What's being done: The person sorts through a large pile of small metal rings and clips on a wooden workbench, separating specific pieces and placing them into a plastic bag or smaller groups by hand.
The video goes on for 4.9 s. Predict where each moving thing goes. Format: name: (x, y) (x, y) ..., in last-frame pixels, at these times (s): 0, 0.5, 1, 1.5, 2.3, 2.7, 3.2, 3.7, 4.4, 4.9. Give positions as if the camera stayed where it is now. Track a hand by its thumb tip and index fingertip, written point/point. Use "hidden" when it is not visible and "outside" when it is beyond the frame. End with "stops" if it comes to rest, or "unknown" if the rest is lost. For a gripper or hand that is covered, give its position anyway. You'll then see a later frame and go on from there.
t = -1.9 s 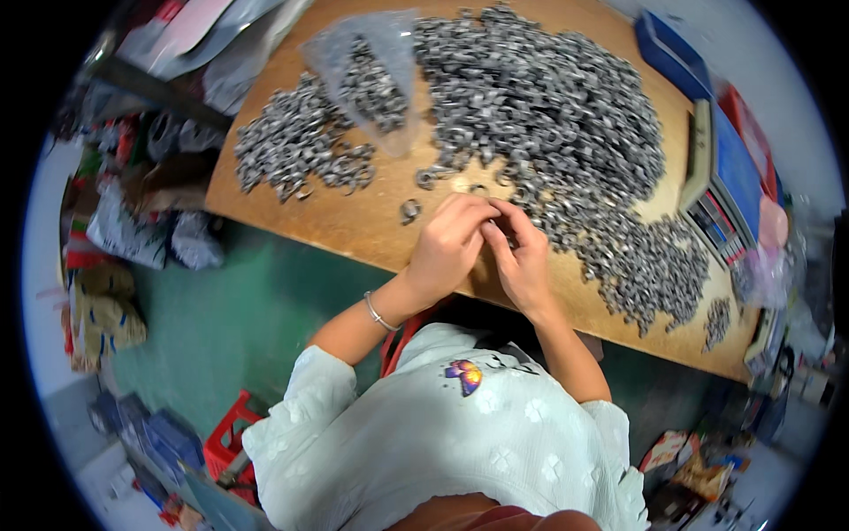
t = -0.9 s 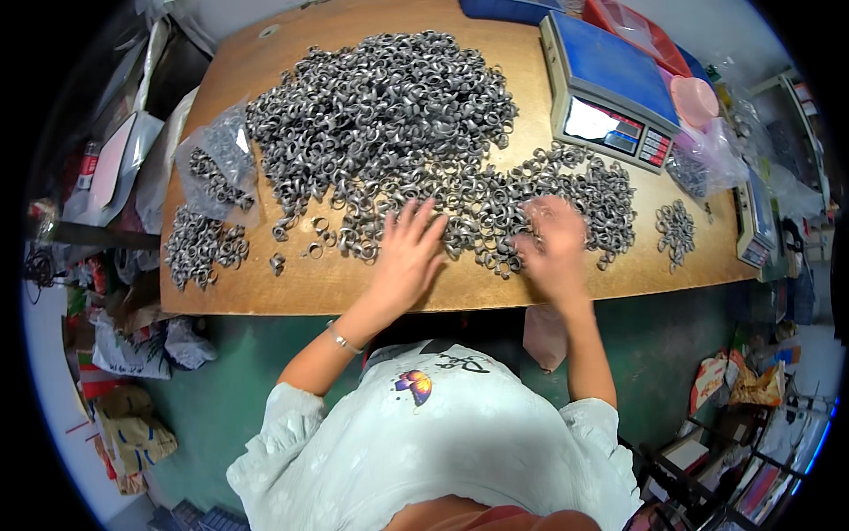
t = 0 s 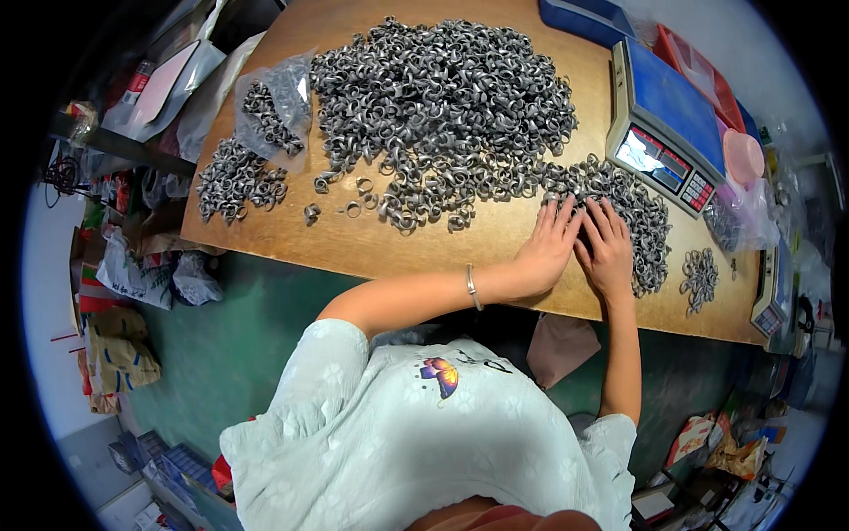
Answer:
small bunch of metal rings: hidden hidden (489, 230) (483, 236) (489, 236) (487, 232) (493, 242) (489, 255) (473, 255) (482, 264)
left hand: (556, 251)/(576, 212) (452, 216)/(459, 197) (405, 195)/(411, 185) (448, 227)/(451, 208) (477, 244)/(480, 226) (472, 227)/(479, 216) (482, 255)/(490, 241) (469, 263)/(479, 254) (467, 252)/(482, 259) (475, 276)/(484, 231)
right hand: (578, 240)/(584, 210) (504, 203)/(518, 167) (500, 245)/(499, 233) (482, 243)/(485, 219) (502, 231)/(504, 210) (501, 233)/(499, 219) (502, 240)/(500, 228) (490, 261)/(487, 244) (526, 249)/(528, 233) (485, 260)/(481, 251)

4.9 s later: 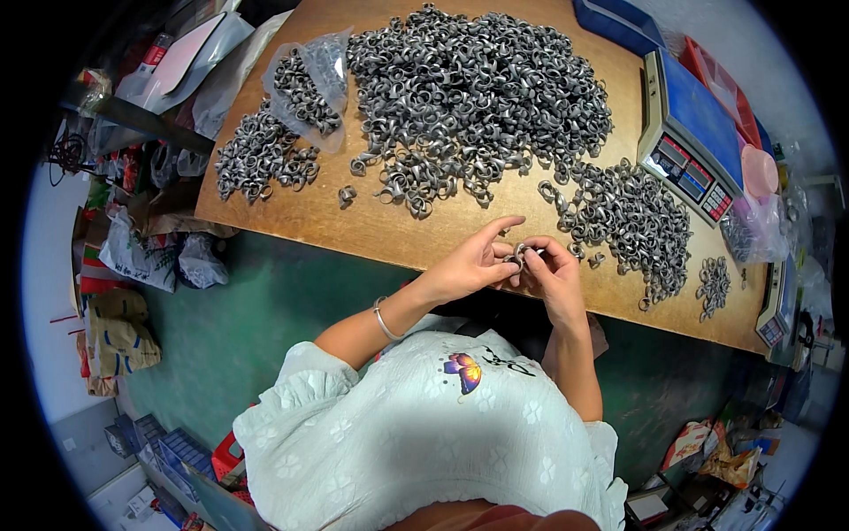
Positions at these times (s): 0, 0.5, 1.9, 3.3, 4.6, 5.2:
small bunch of metal rings: (521, 258) (527, 252) (574, 219) hidden hidden hidden
handful of metal rings: hidden hidden hidden (502, 214) (539, 219) (545, 218)
small cluster of metal rings: hidden hidden hidden (474, 172) (461, 210) (459, 203)
left hand: (517, 269)/(524, 225) (512, 263)/(519, 235) (550, 239)/(571, 204) (475, 211)/(487, 187) (452, 196)/(464, 199) (465, 207)/(467, 190)
right hand: (525, 254)/(520, 245) (530, 259)/(533, 243) (575, 225)/(581, 213) (510, 230)/(514, 215) (567, 201)/(571, 183) (560, 202)/(570, 186)

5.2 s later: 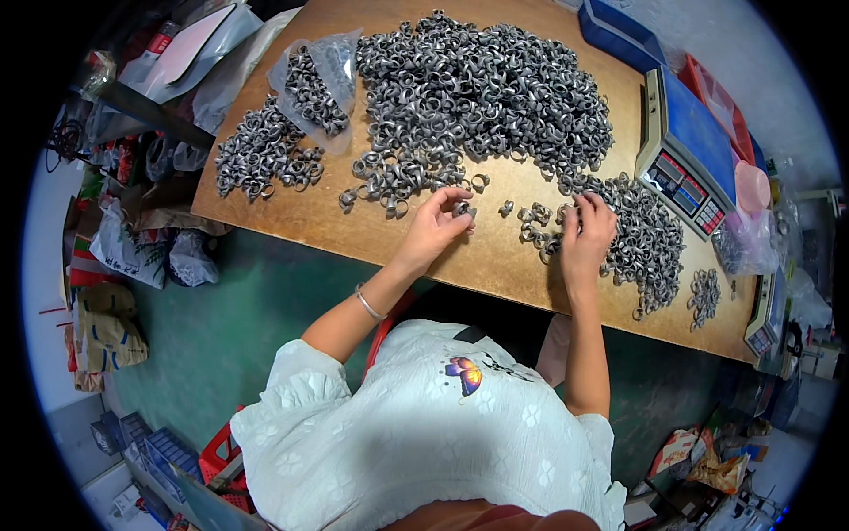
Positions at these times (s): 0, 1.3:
left hand: (469, 215)/(471, 198) (470, 253)/(467, 222)
right hand: (560, 214)/(571, 198) (485, 202)/(491, 185)

